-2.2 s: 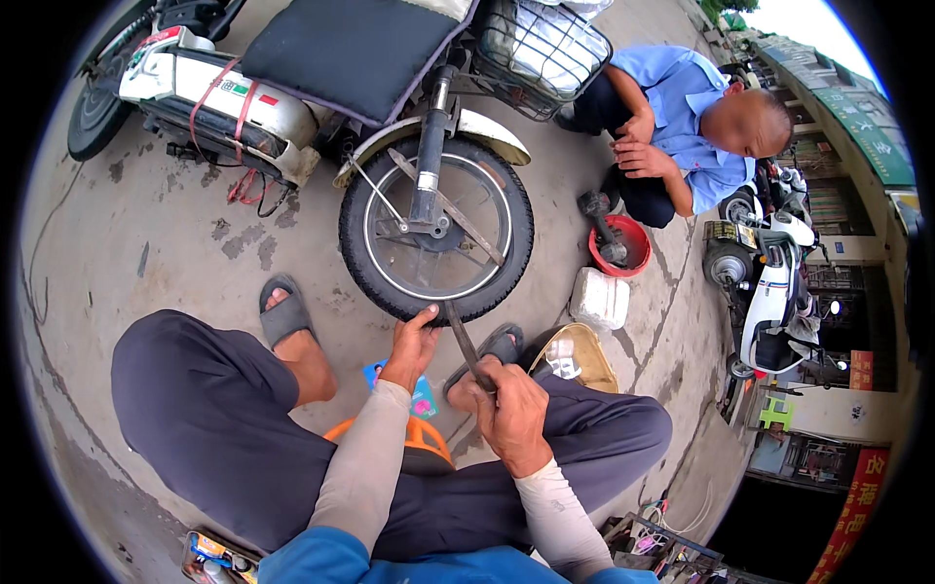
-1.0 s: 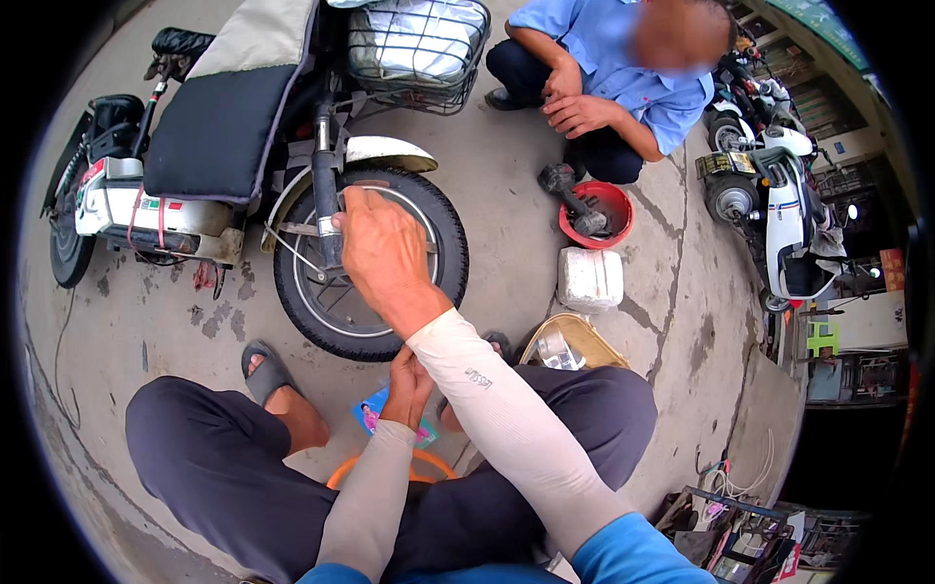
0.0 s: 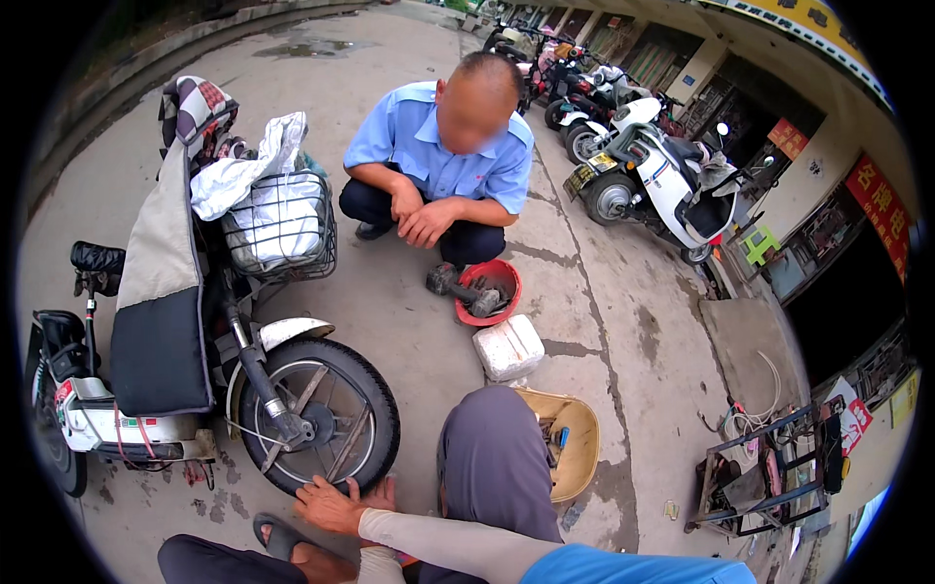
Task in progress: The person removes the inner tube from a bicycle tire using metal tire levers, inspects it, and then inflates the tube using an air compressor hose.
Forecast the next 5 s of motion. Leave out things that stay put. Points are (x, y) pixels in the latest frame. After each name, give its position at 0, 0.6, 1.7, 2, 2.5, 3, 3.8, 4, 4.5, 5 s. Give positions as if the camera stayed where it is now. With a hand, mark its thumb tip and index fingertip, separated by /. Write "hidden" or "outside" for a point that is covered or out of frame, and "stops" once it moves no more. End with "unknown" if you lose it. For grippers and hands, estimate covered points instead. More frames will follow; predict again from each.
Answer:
shiny steel tire lever: (346, 450) (353, 434) (406, 506) (422, 505) (411, 495) (397, 509) (411, 542) (505, 483) (439, 472) (432, 471)
e-bike front wheel with black tire: (318, 418) (314, 415) (323, 412) (316, 414) (316, 415) (319, 412) (310, 411) (295, 453) (319, 408) (320, 408)
left hand: (349, 480)/(370, 469) (341, 469)/(358, 460) (318, 471)/(327, 465) (327, 479)/(343, 473) (332, 479)/(346, 471) (327, 478)/(341, 472) (321, 477)/(336, 466) (330, 471)/(341, 463) (325, 474)/(340, 470) (322, 475)/(337, 470)
right hand: (312, 519)/(309, 506) (349, 508)/(357, 506) (388, 542)/(409, 540) (421, 483)/(421, 505) (418, 464)/(409, 474) (397, 473)/(392, 483) (371, 533)/(420, 432) outside/(677, 299) unknown

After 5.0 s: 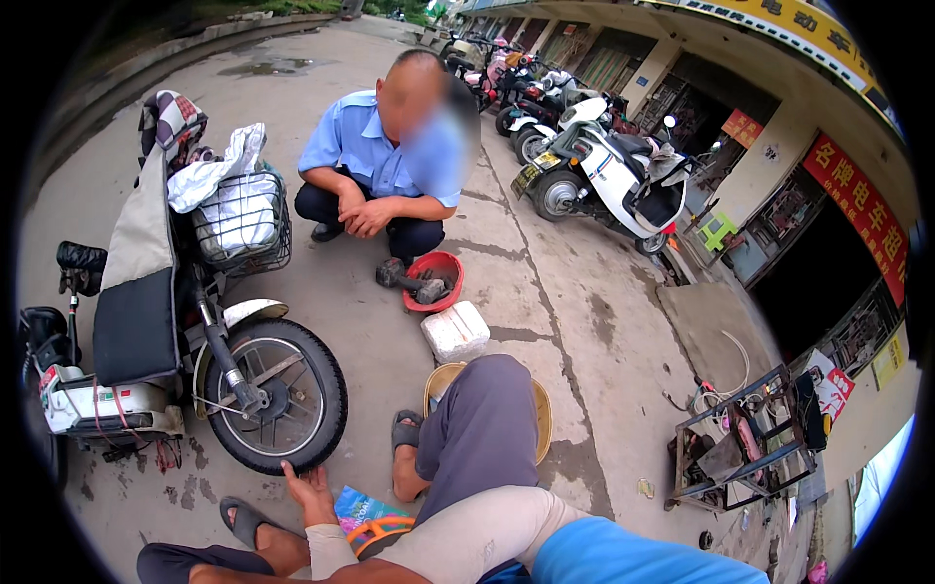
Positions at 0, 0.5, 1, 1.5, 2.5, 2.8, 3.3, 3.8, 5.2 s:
shiny steel tire lever: (345, 395) (359, 423) (357, 441) (389, 459) (362, 470) (360, 468) (354, 464) (299, 413) (293, 470)
left hand: (278, 462)/(294, 460) (290, 459)/(298, 455) (291, 464)/(296, 462) (309, 451)/(308, 448) (322, 450)/(314, 448) (328, 453)/(321, 450) (325, 448)/(318, 445) (338, 450)/(331, 442) (343, 466)/(328, 457)

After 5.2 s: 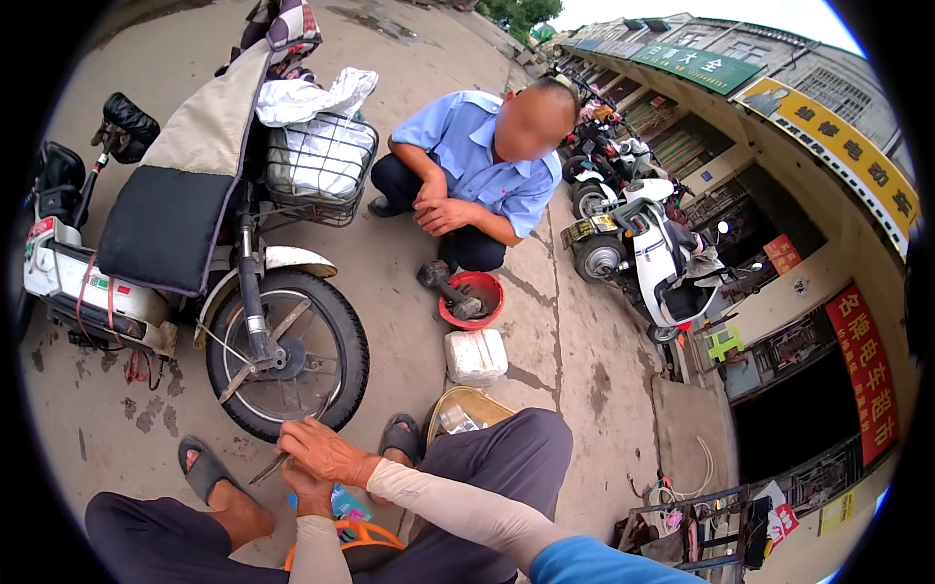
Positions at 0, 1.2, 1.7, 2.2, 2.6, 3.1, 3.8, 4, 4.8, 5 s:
shiny steel tire lever: (297, 439) (378, 454) (372, 448) (373, 439) (341, 394) (344, 385) (336, 370) (342, 371) (314, 364) (284, 406)
e-bike front wheel with black tire: (286, 356) (292, 357) (299, 356) (306, 353) (300, 353) (293, 359) (292, 357) (295, 359) (298, 356) (297, 351)
left hand: (335, 446)/(322, 431) (317, 420)/(312, 415) (320, 423)/(311, 415) (325, 420)/(317, 413) (317, 424)/(312, 416) (274, 426)/(286, 420) (281, 428)/(296, 420) (292, 432)/(304, 420) (332, 425)/(344, 418) (329, 435)/(346, 419)
right hand: (295, 459)/(286, 447) (408, 488)/(406, 474) (398, 475)/(393, 458) (403, 472)/(388, 446) (341, 380)/(347, 380) (363, 360)/(364, 357) (346, 343)/(353, 345) (348, 333)/(353, 336) (319, 359)/(322, 354) (286, 444)/(290, 445)

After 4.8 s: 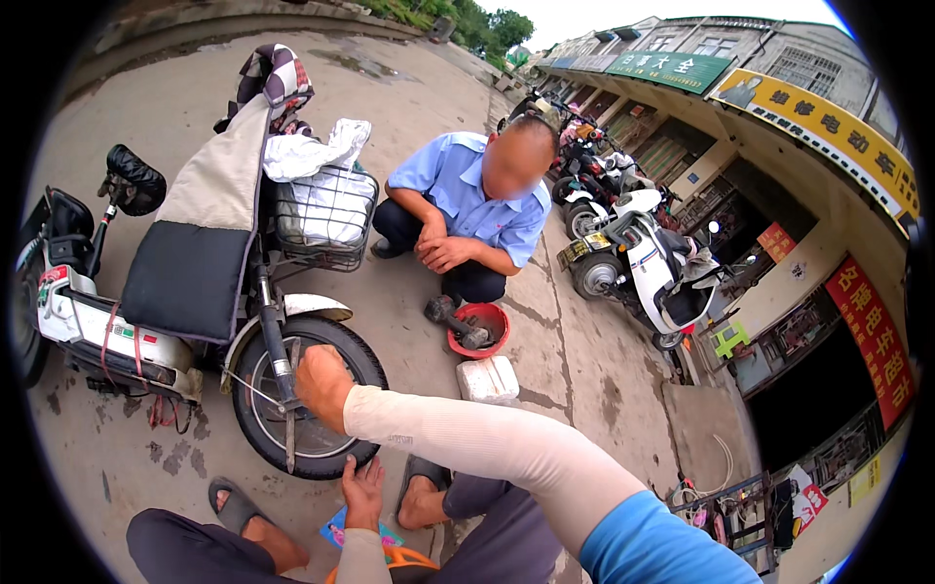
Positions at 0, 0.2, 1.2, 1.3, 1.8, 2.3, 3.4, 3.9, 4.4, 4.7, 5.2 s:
shiny steel tire lever: (327, 401) (306, 441) (397, 482) (392, 483) (392, 478) (400, 465) (402, 466) (386, 471) (391, 483) (388, 479) (376, 466)
dull flat metal tire lever: (292, 407) (292, 407) (292, 407) (292, 407) (290, 415) (261, 449) (275, 482) stops
left hand: (348, 458)/(359, 452) (347, 468)/(361, 451) (322, 455)/(324, 451) (319, 455)/(320, 451) (299, 450)/(279, 446) (292, 487)/(287, 488) (335, 455)/(326, 452) (311, 459)/(307, 457) (335, 457)/(328, 451) stops
right hand: (331, 397)/(333, 392) (311, 476)/(315, 476) (433, 504)/(425, 489) (429, 507)/(420, 492) (434, 500)/(425, 487) (441, 492)/(433, 479) (439, 498)/(434, 482) (429, 501)/(424, 488) (433, 510)/(426, 496) (428, 506)/(421, 490) (415, 492)/(400, 468)

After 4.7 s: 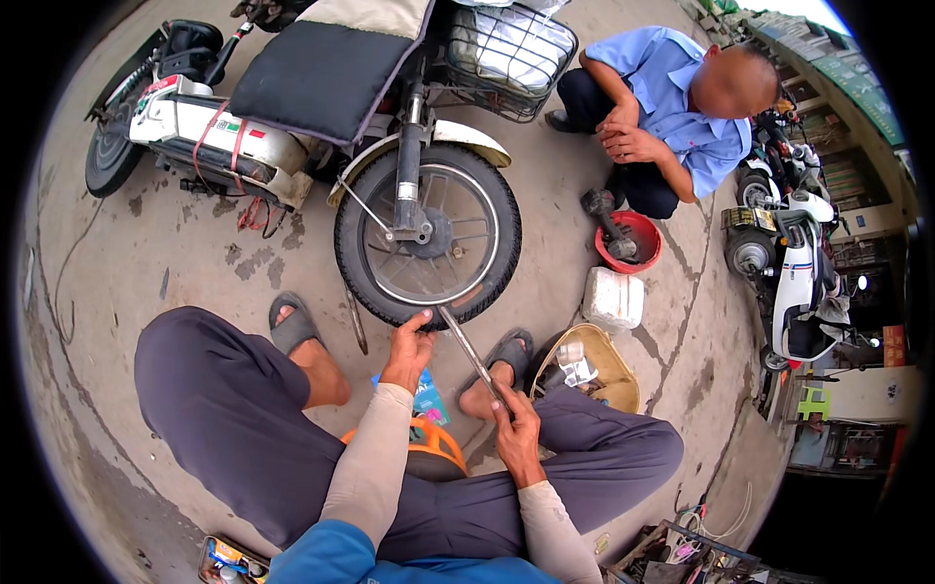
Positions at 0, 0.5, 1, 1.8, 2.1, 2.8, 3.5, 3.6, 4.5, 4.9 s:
shiny steel tire lever: (472, 355) (468, 337) (461, 263) (478, 348) (472, 351) (449, 295) (491, 350) (492, 347) (477, 344) (487, 268)
left hand: (427, 313)/(420, 302) (427, 317)/(421, 305) (393, 306)/(399, 303) (430, 305)/(423, 300) (428, 309)/(421, 301) (433, 319)/(427, 312) (440, 312)/(440, 310) (445, 312)/(442, 309) (431, 318)/(426, 306) (418, 307)/(426, 304)
right hand: (497, 402)/(499, 382) (494, 383)/(493, 350) (504, 229)/(506, 232) (508, 396)/(507, 374) (498, 399)/(494, 377) (480, 289)/(480, 289) (523, 387)/(522, 368) (523, 390)/(523, 371) (508, 390)/(504, 367) (527, 242)/(530, 247)

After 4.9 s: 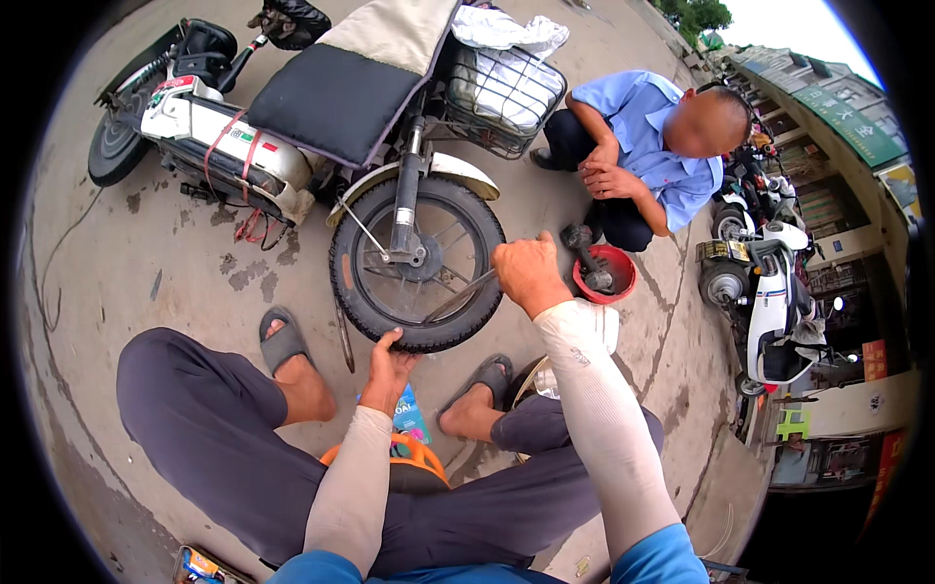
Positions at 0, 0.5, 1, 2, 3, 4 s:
shiny steel tire lever: (466, 293) (496, 355) (437, 353) hidden hidden hidden
e-bike front wheel with black tire: (418, 263) (402, 259) (399, 257) (414, 265) (413, 268) (406, 268)
left hand: (398, 330)/(406, 329) (378, 319)/(383, 326) (373, 333)/(358, 324) (426, 356)/(423, 321) (423, 352)/(427, 323) (444, 343)/(435, 329)
right hand: (503, 270)/(505, 275) (481, 380)/(470, 381) (417, 362)/(422, 368) (464, 306)/(462, 319) (438, 312)/(464, 328) (438, 312)/(489, 312)

